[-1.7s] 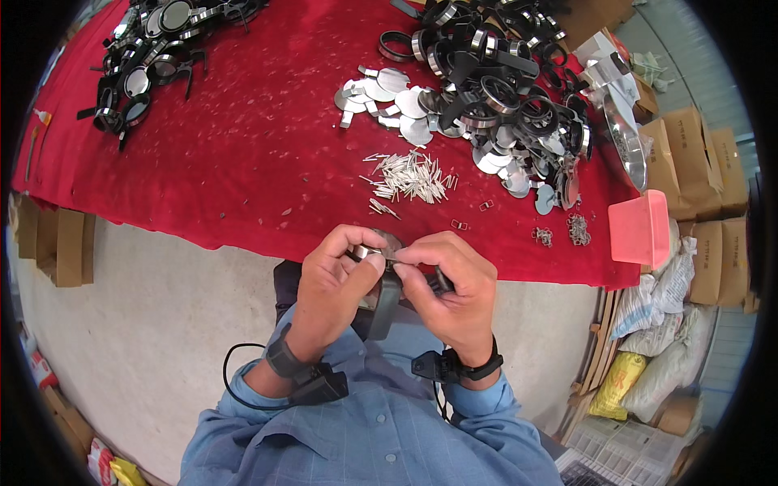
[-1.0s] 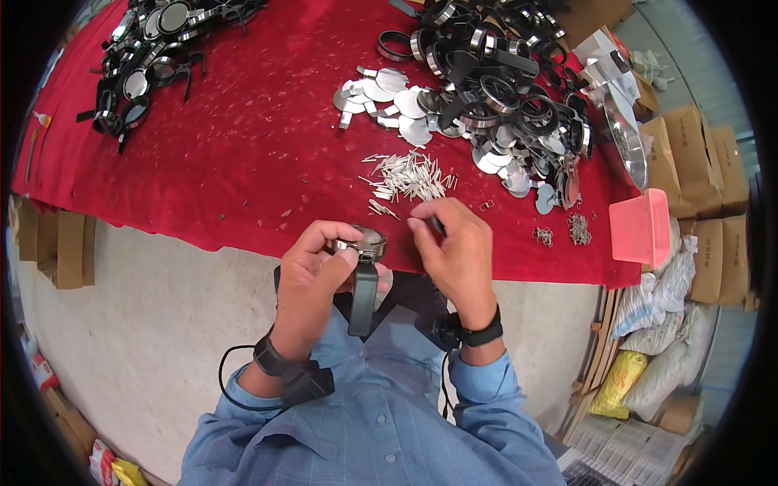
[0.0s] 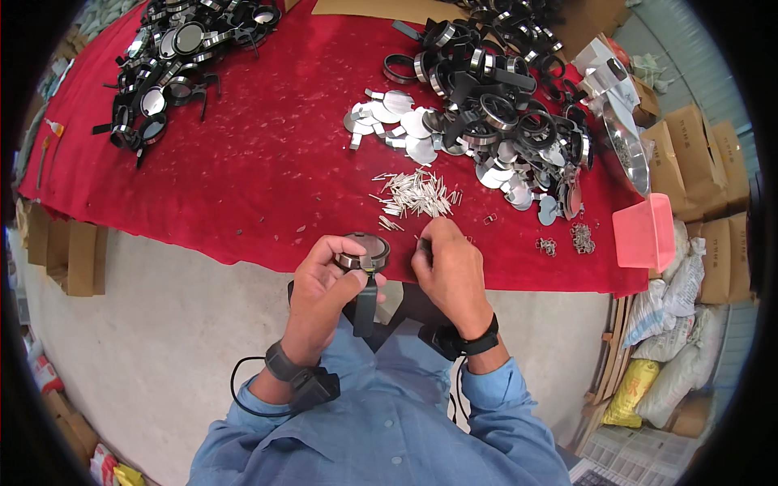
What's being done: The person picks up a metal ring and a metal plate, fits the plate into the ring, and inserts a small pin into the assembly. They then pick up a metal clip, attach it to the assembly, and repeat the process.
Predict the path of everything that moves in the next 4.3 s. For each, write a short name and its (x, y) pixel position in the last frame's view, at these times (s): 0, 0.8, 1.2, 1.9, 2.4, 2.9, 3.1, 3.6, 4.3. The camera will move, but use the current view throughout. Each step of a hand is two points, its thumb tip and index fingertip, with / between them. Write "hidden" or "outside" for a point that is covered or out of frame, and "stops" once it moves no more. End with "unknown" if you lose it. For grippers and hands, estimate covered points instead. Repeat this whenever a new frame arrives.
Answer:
small black hand tool: (424, 249) (418, 283) (411, 287) (421, 272) (419, 268) (410, 270) stops
right hand: (419, 249)/(428, 241) (386, 272)/(387, 266) (385, 271)/(384, 267) (399, 268)/(401, 250) (406, 259)/(401, 246) (386, 264)/(388, 267) (388, 263)/(389, 266) stops

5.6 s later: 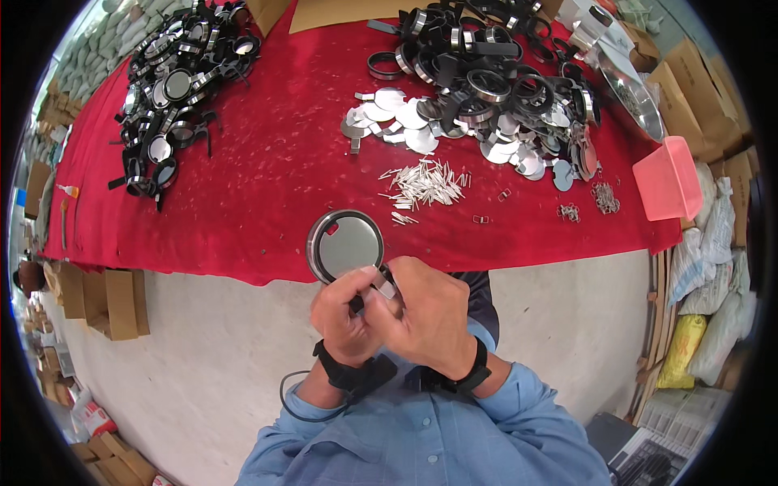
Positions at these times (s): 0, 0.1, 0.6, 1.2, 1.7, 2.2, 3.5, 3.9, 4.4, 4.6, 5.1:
black-handled metal ring with fitted plate: (346, 247) (344, 246) (351, 244) (352, 238) (355, 231) (374, 220) hidden hidden hidden hidden hidden
metal ring with black handle: hidden hidden hidden hidden hidden hidden (435, 61) (415, 78) (314, 166) (345, 178) (328, 183)
round metal plate with tab: hidden hidden hidden hidden hidden hidden (524, 155) (521, 160) (498, 162) (494, 162) (481, 167)
small black hand tool: (388, 273) (387, 271) (392, 271) (396, 266) hidden hidden (526, 170) (535, 174) (525, 184) (518, 185) (523, 213)
left hand: (393, 286)/(363, 269) (394, 287)/(360, 270) (401, 291)/(366, 272) (390, 279)/(368, 263) (400, 274)/(372, 254) (403, 267)/(384, 222) (419, 65)/(401, 42) (383, 76)/(379, 78) (294, 198)/(284, 183) (325, 213)/(310, 192) (333, 219)/(327, 198)
right hand: (373, 292)/(391, 280) (371, 295)/(388, 279) (378, 295)/(394, 274) (371, 295)/(394, 266) (379, 281)/(398, 266) (394, 260)/(410, 249) (521, 165)/(534, 164) (524, 162)/(533, 157) (517, 178)/(518, 163) (510, 180)/(512, 168) (504, 200)/(508, 193)

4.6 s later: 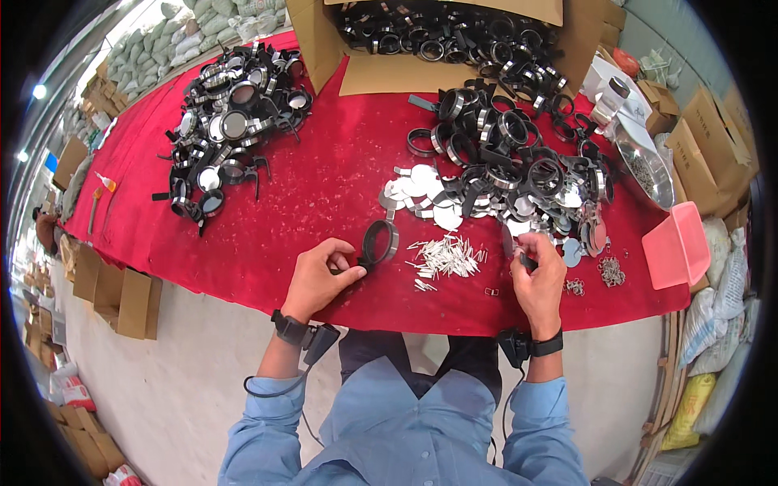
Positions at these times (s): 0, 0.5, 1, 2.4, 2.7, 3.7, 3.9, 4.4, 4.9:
metal ring with black handle: (379, 243) (365, 245) (404, 296) (410, 317) (421, 322) (414, 311) (415, 313) (415, 313) (394, 309)
round metal plate with tab: (508, 241) (495, 246) (415, 283) (410, 315) (421, 320) (417, 302) (418, 304) (417, 303) (397, 300)
small black hand tool: (528, 261) (527, 287) (447, 334) (467, 325) (458, 323) (499, 313) (477, 329) (463, 330) (455, 293)
small wire spring clip: (492, 292) (492, 292) (492, 292) (492, 292) (492, 292) (474, 300) (440, 318) (422, 317) hidden
left hand: (358, 271)/(348, 250) (365, 276)/(361, 258) (408, 319)/(412, 304) (397, 325)/(411, 311) (413, 334)/(415, 307) (401, 320)/(408, 305) (403, 318)/(412, 303) (407, 319)/(412, 303) (383, 314)/(393, 299)
right hand: (521, 257)/(523, 246) (512, 275)/(515, 269) (433, 321)/(439, 309) (448, 315)/(448, 301) (442, 317)/(435, 306) (482, 307)/(480, 299) (449, 323)/(449, 315) (433, 325)/(435, 318) (445, 289)/(447, 284)

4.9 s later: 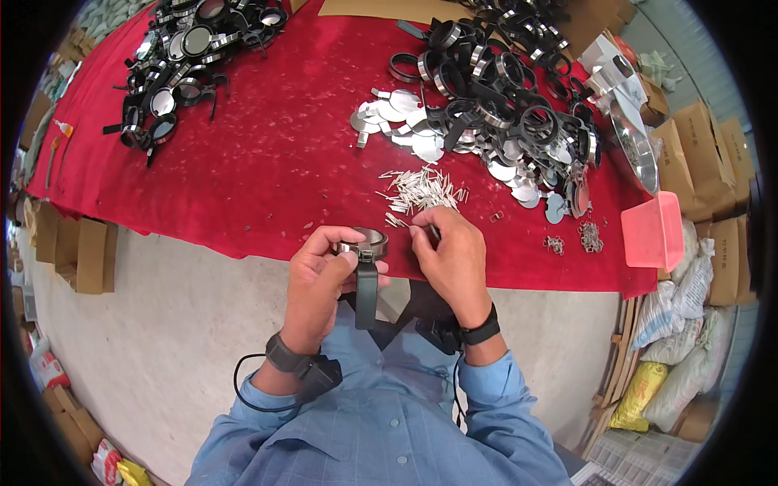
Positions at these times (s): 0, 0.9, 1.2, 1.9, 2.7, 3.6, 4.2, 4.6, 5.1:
metal ring with black handle: (362, 248) (359, 248) (360, 250) (376, 247) (375, 250) (352, 228) (342, 235) (331, 237) (332, 236)
round metal plate with tab: (366, 237) (363, 237) (362, 239) (379, 237) (380, 238) (352, 224) (344, 234) (333, 236) (334, 235)
small black hand tool: (433, 234) (418, 238) (419, 248) (410, 285) (407, 283) (429, 257) (395, 274) (376, 273) (380, 268)
left hand: (350, 253)/(361, 235) (348, 259)/(355, 240) (348, 261)/(353, 240) (361, 264)/(363, 242) (366, 269)/(369, 246) (365, 269)/(353, 244) (383, 284)/(362, 263) (372, 281)/(351, 265) (372, 283)/(347, 266)
right hand: (421, 229)/(424, 222) (420, 239)/(430, 237) (422, 248)/(431, 244) (389, 275)/(386, 265) (392, 275)/(388, 260) (423, 259)/(409, 252) (358, 295)/(388, 264) (348, 293)/(372, 270) (357, 289)/(378, 264)

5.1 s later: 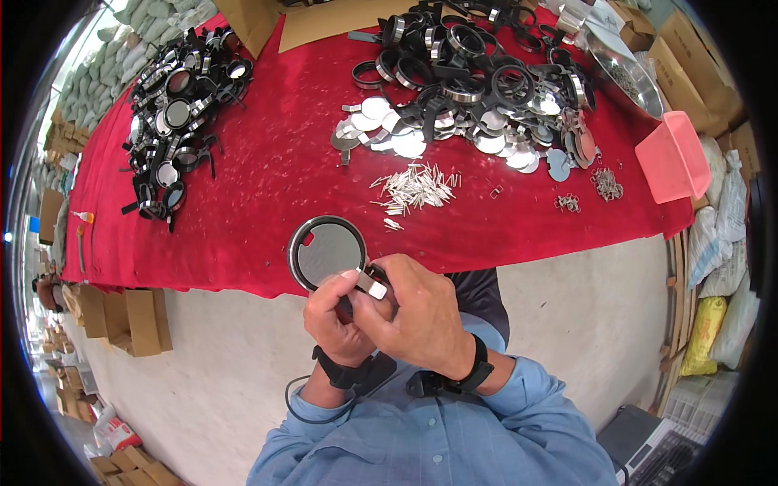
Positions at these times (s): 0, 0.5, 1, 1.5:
metal ring with black handle: (327, 255) (331, 251) (337, 234) (310, 208)
round metal plate with tab: (328, 254) (333, 250) (337, 232) (309, 198)
small black hand tool: (377, 273) (375, 271) (388, 263) (463, 193)
left hand: (379, 289)/(344, 279) (377, 286)/(347, 273) (387, 281)/(345, 247) (323, 216)/(302, 175)
right hand: (359, 298)/(375, 271) (362, 293)/(376, 267) (366, 276)/(381, 254) (463, 199)/(461, 191)

